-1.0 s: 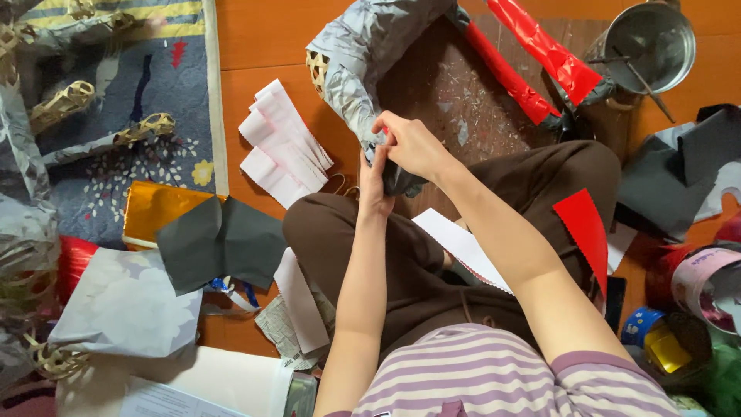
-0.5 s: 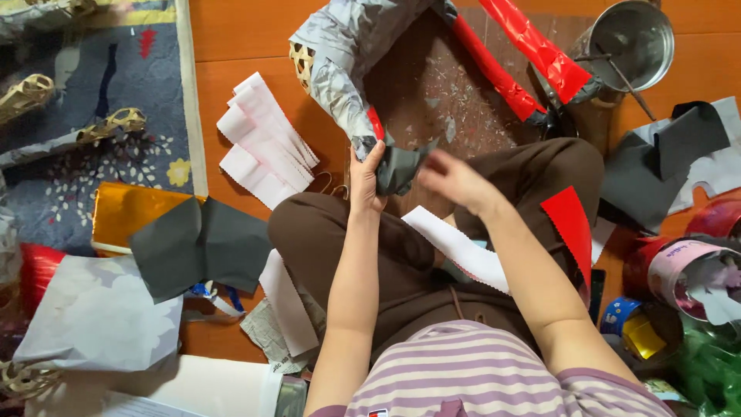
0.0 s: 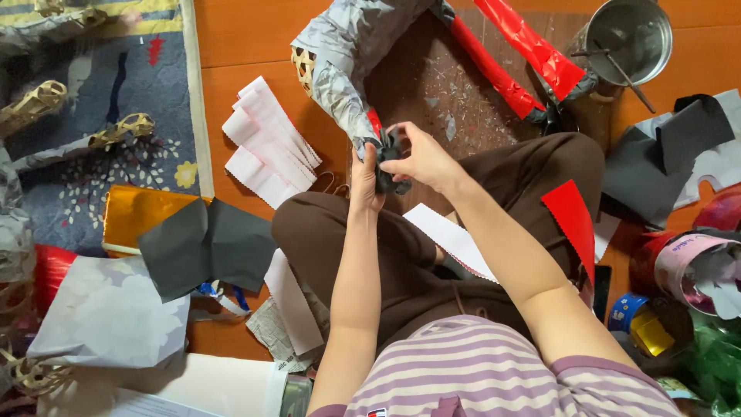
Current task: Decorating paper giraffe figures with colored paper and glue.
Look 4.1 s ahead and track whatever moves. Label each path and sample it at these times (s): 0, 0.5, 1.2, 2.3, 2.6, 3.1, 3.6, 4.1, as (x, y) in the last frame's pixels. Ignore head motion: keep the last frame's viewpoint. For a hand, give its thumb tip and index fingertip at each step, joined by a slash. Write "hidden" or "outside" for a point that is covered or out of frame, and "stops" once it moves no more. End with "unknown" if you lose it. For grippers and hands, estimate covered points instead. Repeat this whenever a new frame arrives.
paper-covered woven giraffe figure: (351, 41) (348, 44) (350, 58) (403, 10) (406, 3) (389, 23) (376, 43) (371, 54)
small black paper piece: (393, 166) (385, 177) (381, 178) (379, 172) (382, 174) (388, 174) hidden hidden
long red paper strip with white back: (572, 224) (572, 224) (548, 274) (634, 140) (587, 91) (650, 86) (475, 193) (454, 198)
left hand: (366, 145)/(369, 130) (373, 146)/(370, 133) (376, 148)/(380, 150) (372, 140)/(384, 143) (377, 144)/(385, 140) (380, 144)/(388, 144) (365, 158)/(365, 148) (361, 183)/(367, 186)
right hand: (382, 166)/(385, 135) (389, 154)/(379, 145) (443, 245)/(444, 209) (691, 1)/outside (606, 24)/(604, 25) (661, 33)/(641, 10) (383, 190)/(367, 176) (391, 203)/(369, 182)

